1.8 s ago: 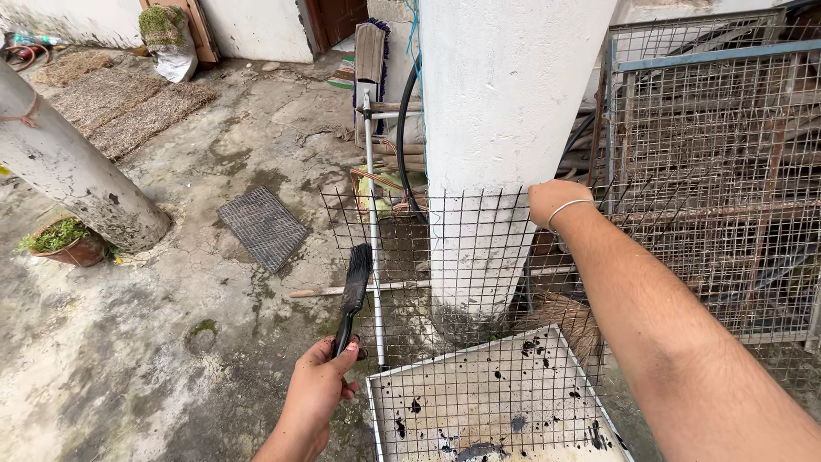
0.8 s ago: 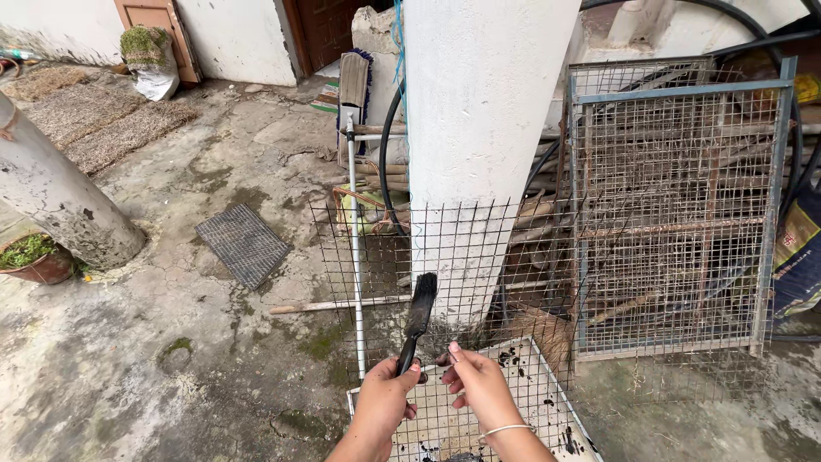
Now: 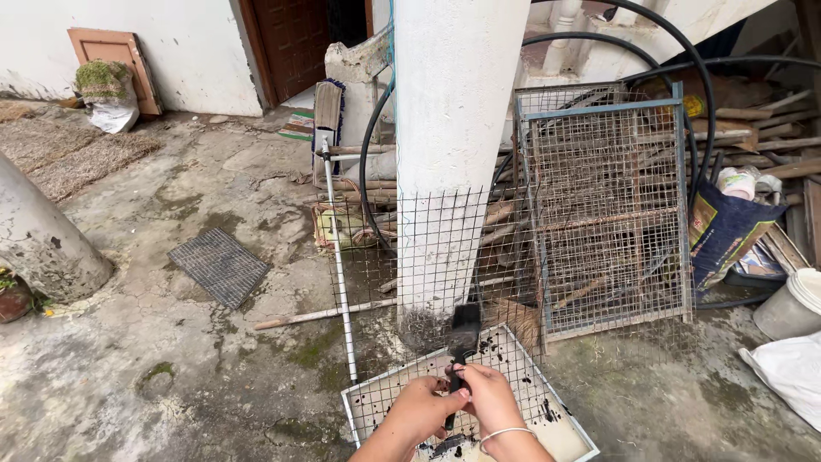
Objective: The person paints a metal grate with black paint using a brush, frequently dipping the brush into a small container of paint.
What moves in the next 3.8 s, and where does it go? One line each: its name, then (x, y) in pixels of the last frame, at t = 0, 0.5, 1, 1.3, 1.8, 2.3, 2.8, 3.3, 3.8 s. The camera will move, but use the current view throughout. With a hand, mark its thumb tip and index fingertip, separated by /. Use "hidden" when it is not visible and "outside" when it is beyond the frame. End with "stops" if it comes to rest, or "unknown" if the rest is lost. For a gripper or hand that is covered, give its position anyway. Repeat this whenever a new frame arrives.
black paintbrush: (460, 353) (504, 451) outside outside outside outside outside outside (546, 457)
left hand: (464, 392)/(448, 396) (358, 456)/outside outside outside outside outside outside outside (451, 445)/(451, 439)
right hand: (463, 369)/(455, 373) outside outside outside outside outside outside outside outside

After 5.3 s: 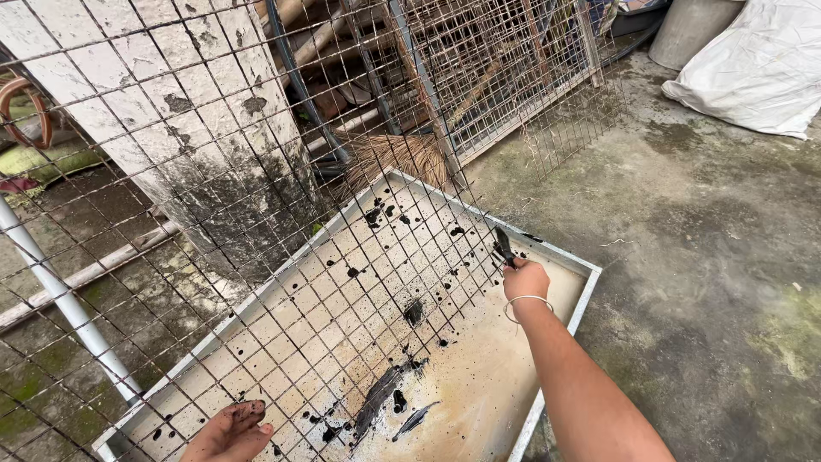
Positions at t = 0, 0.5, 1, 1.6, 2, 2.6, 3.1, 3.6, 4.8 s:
black paintbrush: (507, 253) (516, 256) (522, 264) (513, 275) (526, 289) (493, 306) (503, 280) (512, 275) outside
left hand: (265, 418)/(257, 409) (262, 421)/(254, 413) (270, 423)/(261, 412) (271, 427)/(265, 419) (271, 428)/(265, 421) (271, 427)/(271, 412) (263, 436)/(265, 421) (281, 425)/(276, 418) outside
right hand: (504, 269)/(509, 264) (515, 271)/(521, 265) (524, 284)/(528, 277) (521, 295)/(523, 289) (529, 304)/(531, 296) (506, 329)/(508, 316) (513, 303)/(515, 292) (515, 298)/(515, 284) outside

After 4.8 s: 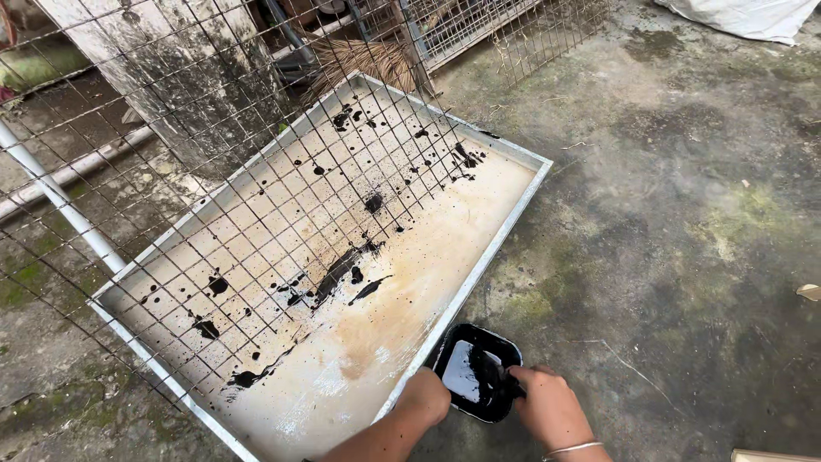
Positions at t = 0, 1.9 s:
black paintbrush: (500, 379) (422, 276)
small black paint container: (477, 372) (390, 310)
left hand: (435, 395)/(428, 389) (282, 330)/(284, 336)
right hand: (522, 399)/(513, 370) (426, 263)/(420, 260)

